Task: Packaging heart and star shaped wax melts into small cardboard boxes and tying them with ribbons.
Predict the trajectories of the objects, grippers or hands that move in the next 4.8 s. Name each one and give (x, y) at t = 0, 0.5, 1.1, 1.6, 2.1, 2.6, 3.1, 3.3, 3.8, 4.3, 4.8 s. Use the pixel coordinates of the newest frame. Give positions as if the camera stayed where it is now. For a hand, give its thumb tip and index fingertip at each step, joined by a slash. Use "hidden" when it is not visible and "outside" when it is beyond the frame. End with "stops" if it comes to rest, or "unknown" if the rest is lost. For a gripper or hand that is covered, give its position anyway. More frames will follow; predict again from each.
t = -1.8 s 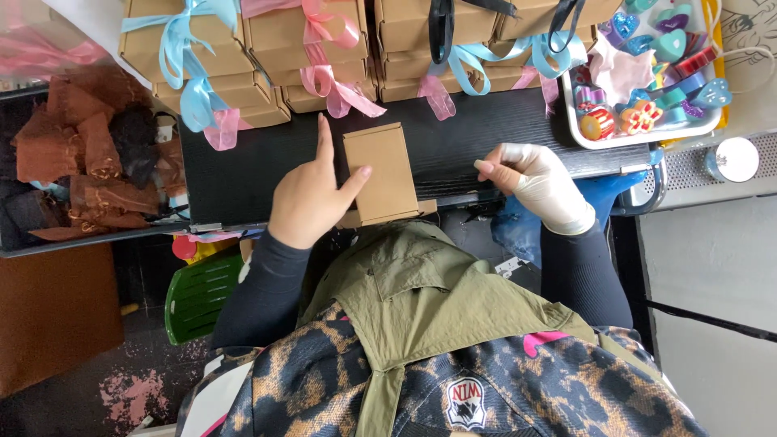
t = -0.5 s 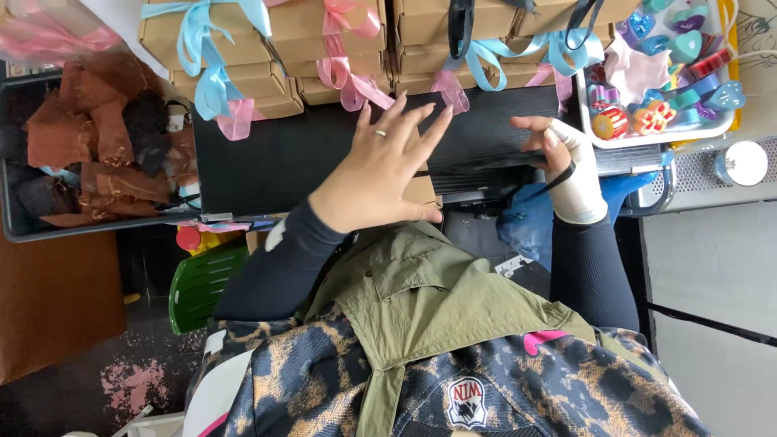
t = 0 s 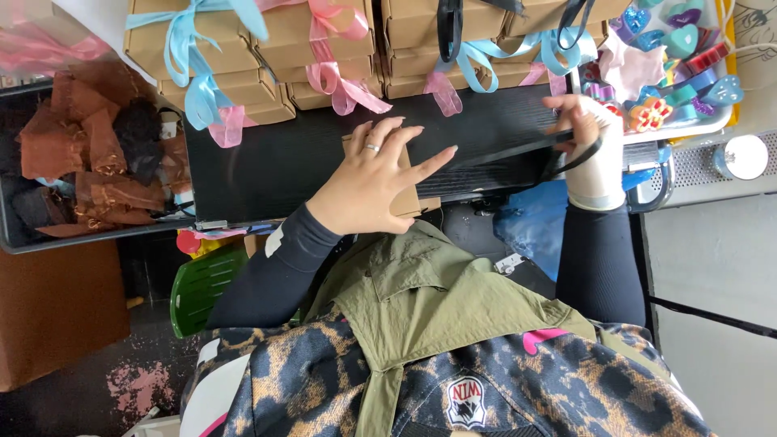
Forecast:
small closed cardboard box: (385, 174) (372, 171) (372, 172) (375, 176) (370, 176) (372, 175) (381, 173) (379, 172) (381, 173) (392, 171) (400, 164)
black ribbon: (498, 155) (508, 174) (436, 174) (435, 160) (423, 157) (434, 150) (453, 153) (462, 150) (469, 157) (456, 142) (411, 185)
left hand: (410, 221)/(454, 151) (403, 218)/(424, 143) (407, 222)/(409, 118) (403, 238)/(402, 116) (384, 233)/(359, 117) (358, 169)/(348, 116) (398, 170)/(390, 125) (392, 168)/(406, 167) (392, 169)/(417, 154) (428, 199)/(430, 137) (437, 183)/(447, 153)
right hand: (581, 102)/(548, 106) (626, 102)/(619, 90) (446, 175)/(445, 149) (442, 148)/(443, 138) (507, 129)/(495, 144) (561, 104)/(547, 118) (575, 116)/(587, 128) (621, 99)/(623, 123) (598, 168)/(628, 145) (606, 120)/(636, 109) (350, 288)/(324, 290)

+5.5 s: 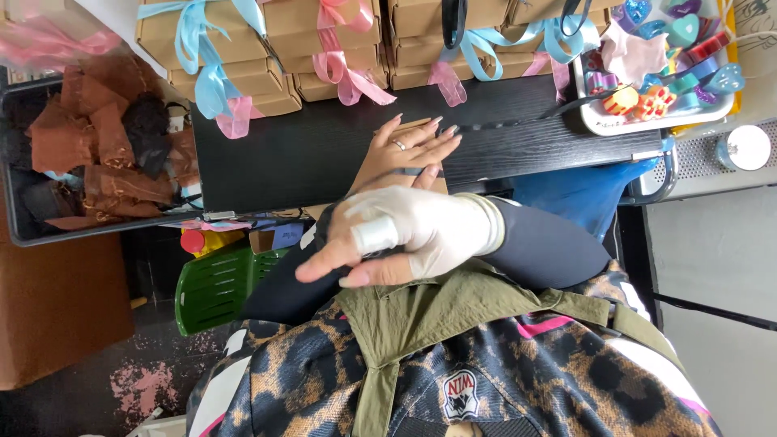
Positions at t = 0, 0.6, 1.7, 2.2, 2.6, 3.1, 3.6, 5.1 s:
small closed cardboard box: (410, 160) (419, 176) (433, 173) (441, 172) (448, 182) (469, 185) (553, 111) (412, 163)
black ribbon: (401, 172) (404, 169) (430, 171) (441, 172) (446, 183) (480, 186) (508, 133) (417, 159)
left hand: (438, 170)/(456, 141) (426, 160)/(438, 117) (410, 151)/(418, 109) (414, 151)/(418, 120) (416, 158)/(417, 126) (390, 160)/(401, 140) (445, 206)/(451, 207) (401, 160)/(363, 120)
right hand: (354, 284)/(315, 271) (435, 129)/(440, 101) (443, 149)/(436, 108) (462, 199)/(477, 190) (471, 203)/(478, 217) (521, 192)/(507, 211) (522, 142)/(496, 150) (456, 131)/(452, 155)

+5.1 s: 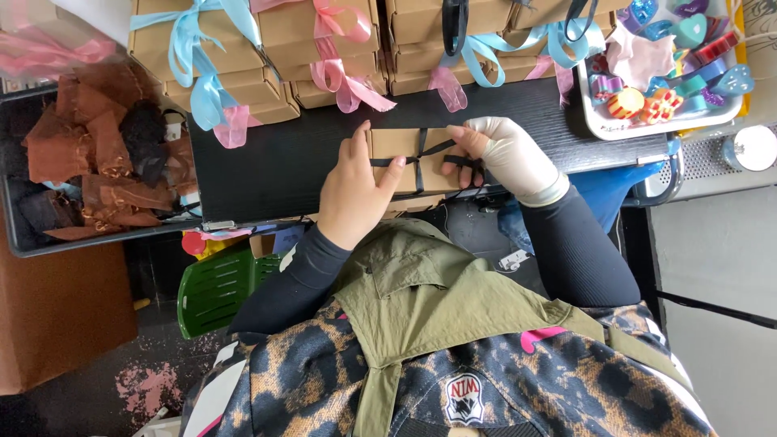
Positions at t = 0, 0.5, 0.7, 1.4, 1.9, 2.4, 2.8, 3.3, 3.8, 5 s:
black ribbon: (418, 158) (432, 151) (431, 151) (418, 154) (419, 156) (421, 147) (423, 142) (427, 140) (429, 144) (433, 150)
left hand: (402, 159)/(363, 119) (454, 216)/(450, 167) (460, 219)/(454, 166) (200, 109)/(177, 74) (422, 165)/(407, 157) (417, 154)/(419, 130) (414, 150)/(421, 105) (421, 149)/(423, 91) (421, 144)/(422, 91) (460, 164)/(450, 108)
right hand: (456, 129)/(453, 154) (463, 132)/(454, 156) (465, 131)/(451, 151) (465, 132)/(453, 152) (458, 139)/(445, 159) (499, 100)/(488, 118) (476, 143)/(495, 138) (422, 173)/(431, 154) (439, 167)/(442, 162) (536, 141)/(491, 147)

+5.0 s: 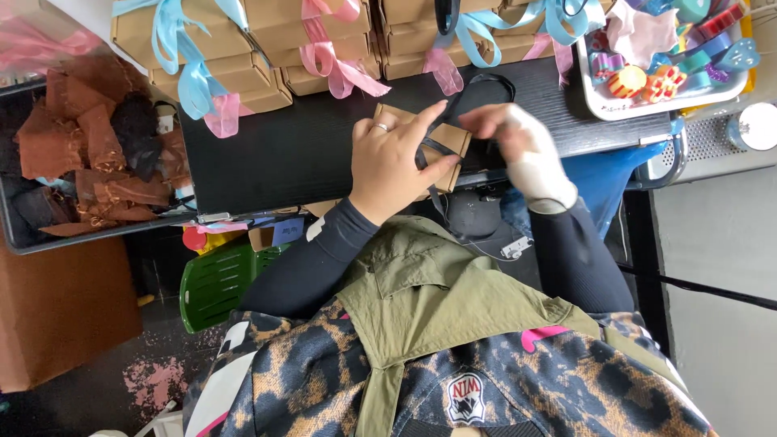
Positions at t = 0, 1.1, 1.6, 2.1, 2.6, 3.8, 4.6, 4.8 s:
small closed cardboard box: (420, 148) (399, 146) (400, 148) (398, 151) (403, 152) (404, 158) (404, 158) (408, 165)
black ribbon: (427, 146) (400, 150) (399, 151) (397, 160) (406, 151) (409, 159) (403, 163) (408, 169)
left hand: (456, 159)/(444, 101) (364, 172)/(355, 176) (351, 174)/(346, 183) (372, 230)/(381, 218) (395, 159)/(417, 135) (404, 159)/(367, 102) (404, 159)/(407, 158) (408, 169)/(413, 165)
right hand: (532, 134)/(487, 141) (426, 151)/(446, 152) (429, 146)/(452, 151) (441, 159)/(402, 153) (438, 162)/(412, 153) (459, 107)/(451, 134) (437, 183)/(446, 186) (433, 164)/(451, 169)

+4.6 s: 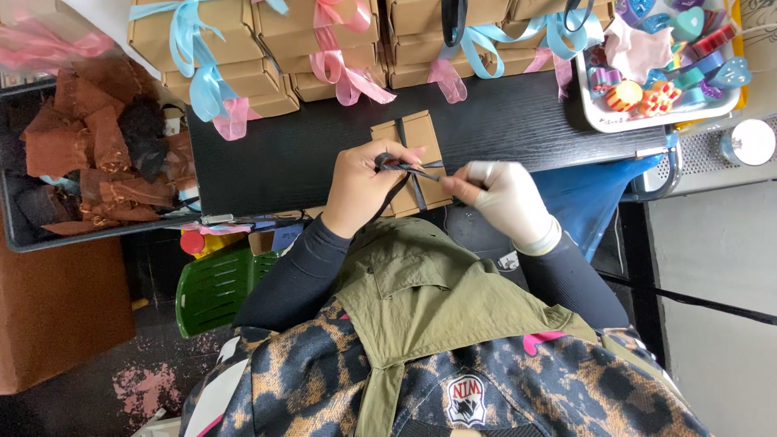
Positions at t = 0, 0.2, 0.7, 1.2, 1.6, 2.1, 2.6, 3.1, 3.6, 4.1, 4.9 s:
small closed cardboard box: (409, 164) (414, 169) (417, 174) (417, 169) (426, 161) (424, 160) (424, 160) (425, 155) (461, 155) outside hidden
black ribbon: (409, 168) (414, 173) (417, 172) (419, 171) (427, 166) (426, 165) (426, 165) (433, 156) (469, 154) outside hidden
left hand: (410, 164)/(414, 162) (414, 173)/(419, 169) (417, 169)/(426, 161) (407, 172)/(386, 160) (368, 175)/(344, 167) (372, 175)/(354, 161) (370, 174)/(351, 156) (445, 211)/(414, 127) (440, 224)/(401, 137) (367, 156)/(342, 118) (359, 166)/(350, 141)
right hand: (443, 188)/(451, 191) (439, 169)/(456, 174) (431, 169)/(449, 141) (444, 155)/(445, 155) (465, 154)/(464, 152) (505, 131)/(519, 90) (515, 128)/(503, 109) (480, 155)/(485, 123) (472, 193)/(480, 133) (635, 6)/outside (485, 221)/(474, 215)

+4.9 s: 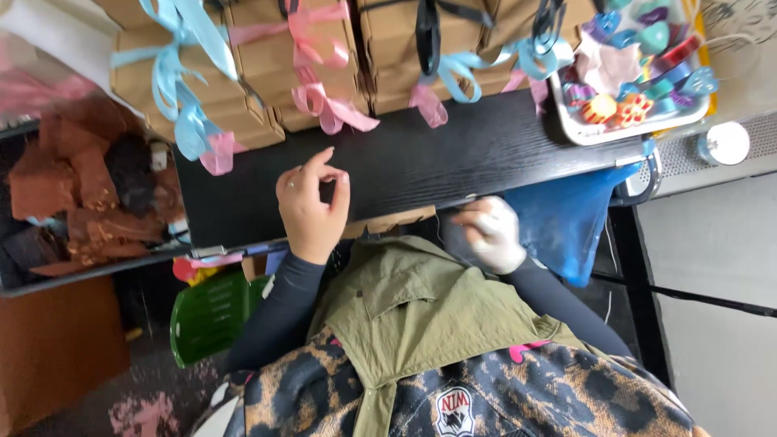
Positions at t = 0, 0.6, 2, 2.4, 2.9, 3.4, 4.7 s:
empty cardboard box with hinged lid: hidden hidden (413, 220) (454, 215) (469, 222) (401, 167) (376, 145)
blue plastic bag: (561, 221) (561, 221) (561, 221) (561, 221) (561, 221) (561, 221) (560, 188)
left hand: (343, 175)/(332, 151) (339, 174)/(332, 156) (343, 168)/(341, 152) (362, 174)/(365, 168) (452, 230)/(463, 211) (371, 147)/(366, 148) (463, 217)/(460, 201)
right hand: (470, 223)/(458, 218) (390, 200)/(390, 183) (422, 201)/(416, 200) (469, 207)/(454, 204) (494, 210)/(470, 210) (537, 191)/(549, 195) (484, 204)/(476, 197)

